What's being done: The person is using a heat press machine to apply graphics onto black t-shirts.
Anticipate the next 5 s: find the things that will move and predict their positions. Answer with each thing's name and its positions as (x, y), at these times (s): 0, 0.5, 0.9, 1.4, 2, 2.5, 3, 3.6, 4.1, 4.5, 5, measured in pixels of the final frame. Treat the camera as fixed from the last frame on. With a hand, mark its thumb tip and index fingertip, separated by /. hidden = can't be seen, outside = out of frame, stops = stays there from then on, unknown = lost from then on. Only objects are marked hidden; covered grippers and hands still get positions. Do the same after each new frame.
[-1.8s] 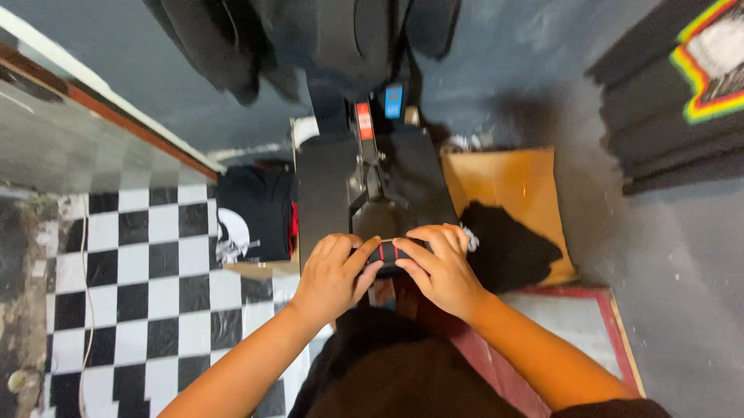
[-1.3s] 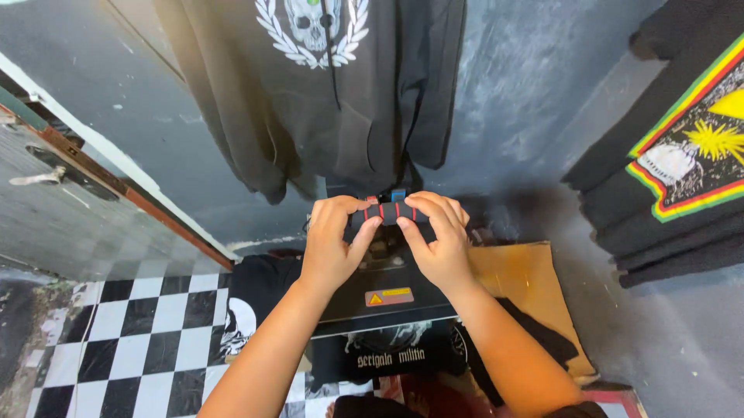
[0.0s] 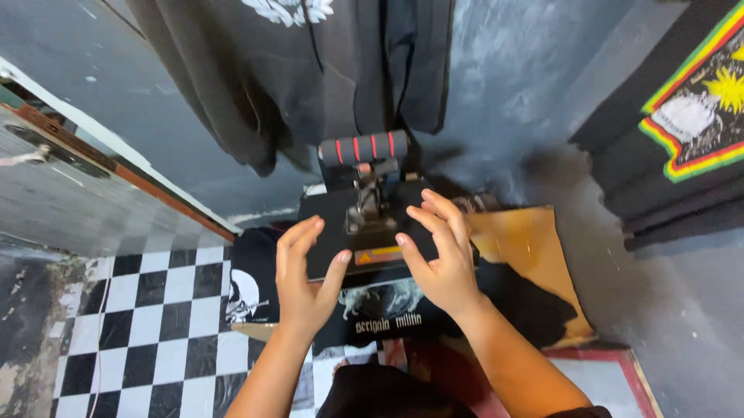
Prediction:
black Seringai t-shirt with wolf graphic: (384, 304) (384, 304) (384, 304) (366, 328) (371, 312) (371, 331) stops
left hand: (345, 254)/(317, 225) (374, 331)/(365, 317) (368, 312)/(363, 291) (303, 320)/(296, 315) (305, 348)/(295, 359) (338, 360)/(326, 341) (345, 360)/(331, 334) (344, 359)/(330, 334) (364, 343)/(360, 318) (329, 365)/(318, 343) (312, 372)/(294, 353)
right hand: (400, 238)/(412, 211) (401, 315)/(405, 301) (378, 314)/(378, 293) (435, 303)/(446, 295) (443, 334)/(455, 332) (409, 355)/(417, 335) (405, 348)/(415, 324) (383, 339)/(397, 310) (387, 350)/(393, 323) (430, 357)/(443, 339) (437, 362)/(449, 349)

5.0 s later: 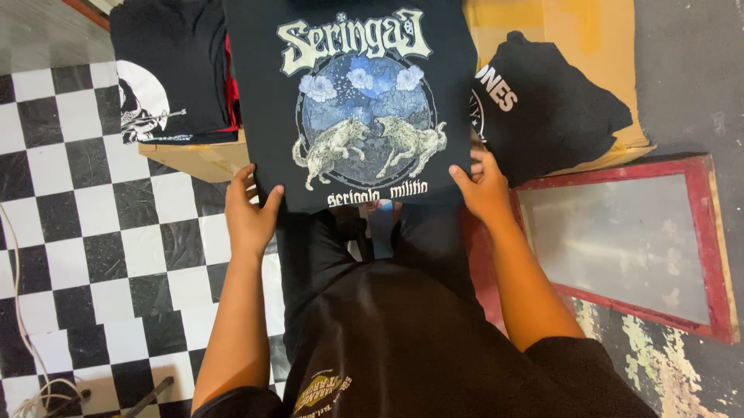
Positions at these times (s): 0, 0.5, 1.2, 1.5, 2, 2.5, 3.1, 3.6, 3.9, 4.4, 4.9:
black Seringai t-shirt with wolf graphic: (363, 114) (364, 114) (364, 110) (364, 110) (364, 110) (364, 110) (364, 110) (365, 107) (366, 98) (353, 36) (354, 34)
left hand: (281, 188)/(250, 165) (285, 192)/(250, 167) (351, 188)/(333, 145) (355, 193)/(332, 143) (347, 178)/(329, 142) (346, 148)/(329, 113) (347, 151)/(330, 113) (300, 217)/(267, 186) (286, 207)/(263, 185) (276, 138)/(248, 114) (284, 139)/(250, 108)
right hand: (453, 170)/(469, 154) (453, 170)/(471, 148) (396, 176)/(405, 130) (389, 189)/(404, 135) (365, 179)/(376, 135) (397, 153)/(407, 115) (385, 158)/(388, 119) (450, 194)/(476, 160) (463, 179)/(479, 151) (449, 108)/(468, 79) (444, 105)/(464, 75)

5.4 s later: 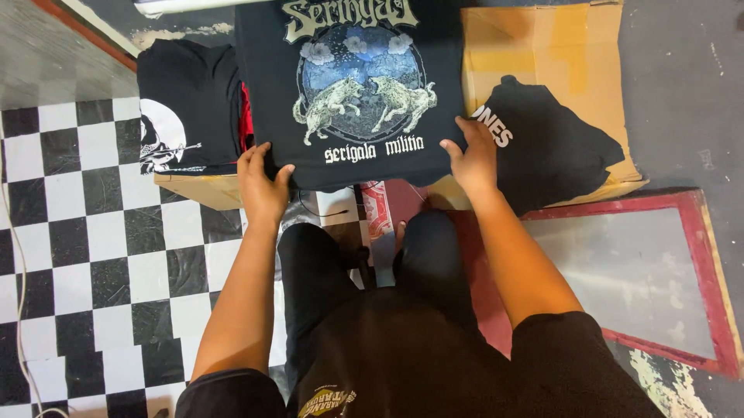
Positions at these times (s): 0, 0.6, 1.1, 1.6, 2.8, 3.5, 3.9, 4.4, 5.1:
black heat press top plate with lever handle: outside outside outside outside outside outside outside (359, 84) (364, 112)
left hand: (291, 168)/(266, 144) (319, 184)/(310, 147) (354, 164)/(347, 139) (363, 173)/(345, 126) unknown
right hand: (443, 143)/(459, 119) (411, 166)/(421, 134) (373, 164)/(380, 133) (386, 161)/(389, 134) unknown

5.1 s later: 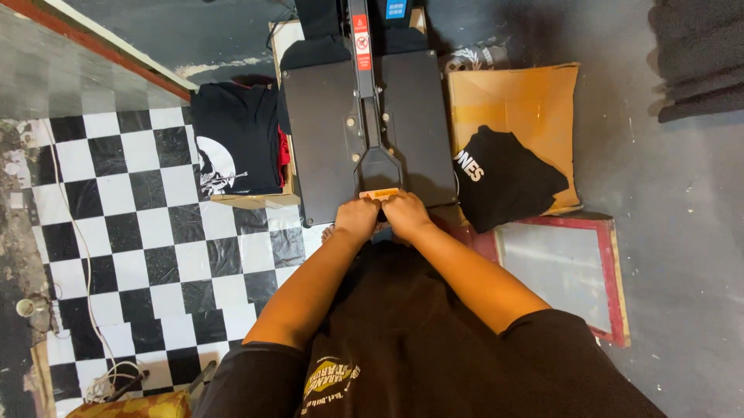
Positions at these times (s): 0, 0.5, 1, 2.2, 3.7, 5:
black heat press top plate with lever handle: (367, 139) (368, 138) (367, 139) (369, 139) (359, 127) (358, 116)
left hand: (372, 214)/(373, 211) (368, 214)/(370, 208) (367, 215)/(369, 210) (365, 217)/(370, 206) (365, 204)/(361, 171) (329, 100)/(277, 32)
right hand: (394, 214)/(389, 208) (395, 215)/(389, 209) (392, 211)/(388, 209) (391, 214)/(382, 205) (393, 199)/(387, 170) (377, 91)/(399, 23)

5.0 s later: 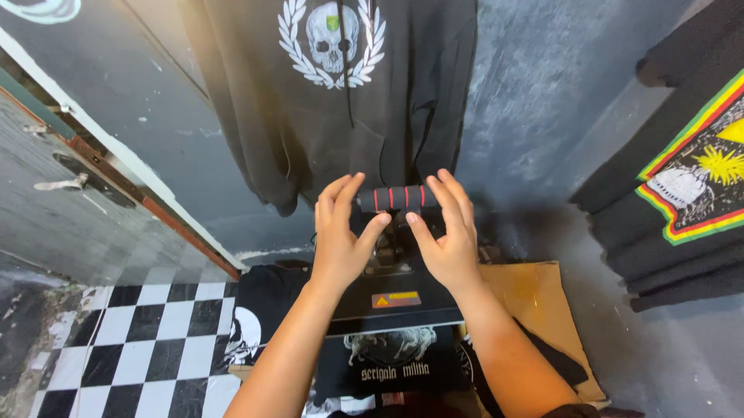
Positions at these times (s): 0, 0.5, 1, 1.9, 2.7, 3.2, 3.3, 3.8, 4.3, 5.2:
black Seringai t-shirt with wolf graphic: (391, 351) (391, 351) (391, 351) (372, 322) (376, 363) (375, 368) (375, 368) (375, 368) (375, 368) (377, 349)
left hand: (386, 218)/(365, 182) (356, 277)/(332, 242) (379, 347)/(376, 331) (303, 350)/(293, 346) outside (357, 406)/(353, 376) (345, 409)/(339, 379) (360, 412)/(335, 375) (359, 414)/(335, 374) (287, 378)/(289, 388)
right hand: (413, 216)/(428, 184) (422, 269)/(437, 242) (402, 337)/(405, 324) (438, 337)/(450, 335) (446, 415)/(458, 408) (388, 408)/(391, 377) (402, 405)/(410, 375) (388, 414)/(410, 372) (402, 410)/(411, 371) (457, 384)/(450, 383)

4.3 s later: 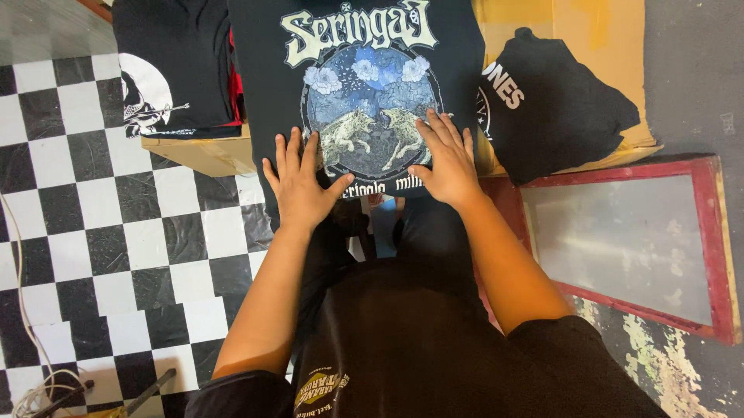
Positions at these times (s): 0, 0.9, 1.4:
left hand: (353, 179)/(312, 135) (254, 159)/(263, 172) (238, 143)/(251, 146)
right hand: (409, 171)/(419, 120) (479, 143)/(467, 147) (499, 126)/(489, 122)

